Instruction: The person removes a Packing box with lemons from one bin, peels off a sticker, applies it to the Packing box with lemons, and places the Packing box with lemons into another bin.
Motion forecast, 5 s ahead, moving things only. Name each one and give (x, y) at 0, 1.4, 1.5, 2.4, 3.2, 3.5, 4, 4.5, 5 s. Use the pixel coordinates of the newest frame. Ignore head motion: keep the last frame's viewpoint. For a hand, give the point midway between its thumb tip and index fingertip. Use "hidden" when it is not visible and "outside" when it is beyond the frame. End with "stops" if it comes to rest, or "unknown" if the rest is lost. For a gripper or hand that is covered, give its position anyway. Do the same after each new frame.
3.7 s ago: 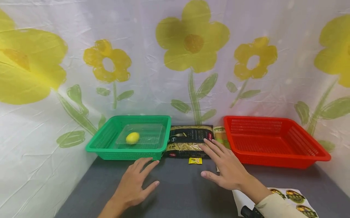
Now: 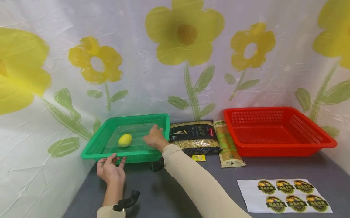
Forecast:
clear plastic box with a lemon: (132, 136) (130, 135) (130, 135) (137, 130) (158, 133) (167, 136) (182, 142) (191, 145) (197, 159)
right hand: (146, 130) (147, 126) (148, 126) (157, 120) (181, 124) (191, 128) (205, 136) (215, 136) (221, 150)

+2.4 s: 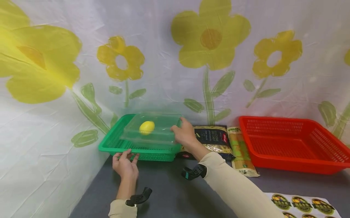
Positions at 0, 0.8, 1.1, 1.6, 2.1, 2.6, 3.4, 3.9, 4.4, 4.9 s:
clear plastic box with a lemon: (153, 128) (173, 133) (182, 138) (196, 145) (205, 149) (209, 163) (208, 177) (208, 178) stops
left hand: (123, 150) (123, 149) (123, 149) (123, 150) (123, 149) (123, 150) (123, 150) (123, 150) (126, 149) (145, 153)
right hand: (172, 121) (196, 127) (206, 131) (220, 141) (230, 142) (235, 156) (231, 167) (231, 169) (232, 172) (250, 172)

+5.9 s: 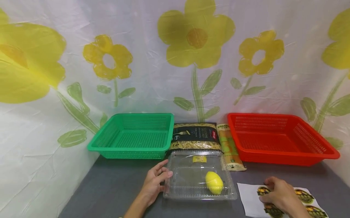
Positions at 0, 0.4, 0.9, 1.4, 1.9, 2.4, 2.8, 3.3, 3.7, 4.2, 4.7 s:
round black and yellow sticker: (264, 192) (264, 192) (263, 192) (262, 188) (252, 174) (231, 161) (215, 162) (202, 165) (198, 166) (197, 168) (196, 169)
right hand: (255, 190) (254, 190) (255, 187) (255, 180) (245, 167) (226, 156) (210, 156) (198, 159) (194, 161) (193, 162) (193, 164)

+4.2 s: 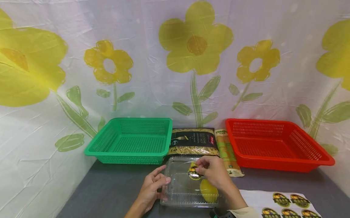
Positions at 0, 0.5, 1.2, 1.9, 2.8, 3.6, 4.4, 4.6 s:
clear plastic box with a lemon: (195, 181) (195, 181) (195, 181) (197, 181) (199, 182) (210, 159) (238, 132) (247, 131)
round black and yellow sticker: (195, 173) (195, 173) (195, 173) (195, 173) (196, 174) (205, 150) (233, 122) (242, 121)
left hand: (165, 170) (165, 170) (164, 170) (164, 170) (166, 173) (175, 156) (208, 130) (216, 127)
right hand: (191, 166) (191, 168) (196, 162) (252, 145) (274, 156) (279, 157) stops

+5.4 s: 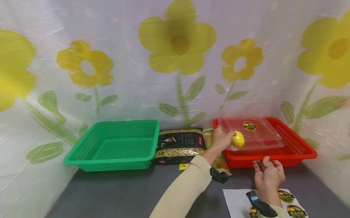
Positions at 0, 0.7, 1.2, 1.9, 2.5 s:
clear plastic box with a lemon: (250, 134) (250, 140) stops
round black and yellow sticker: (249, 126) (250, 134) (250, 135) (250, 139) (250, 139)
left hand: (225, 129) (229, 135) (223, 134) (198, 142) (180, 158)

